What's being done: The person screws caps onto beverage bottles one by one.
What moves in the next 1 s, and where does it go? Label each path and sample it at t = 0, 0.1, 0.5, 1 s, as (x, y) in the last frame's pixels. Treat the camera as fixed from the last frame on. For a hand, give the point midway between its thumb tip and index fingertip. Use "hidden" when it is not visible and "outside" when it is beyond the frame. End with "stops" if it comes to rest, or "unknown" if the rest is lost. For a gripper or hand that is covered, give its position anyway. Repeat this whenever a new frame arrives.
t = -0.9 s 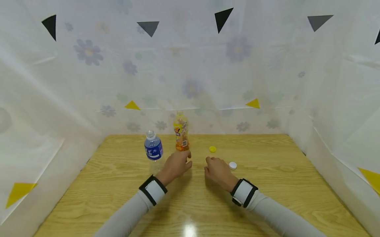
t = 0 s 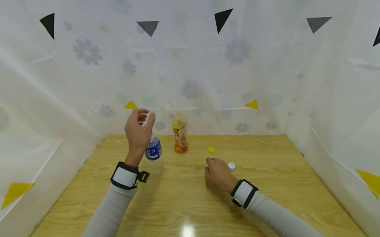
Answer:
left hand: (153, 114) (151, 117) (152, 132) (156, 143)

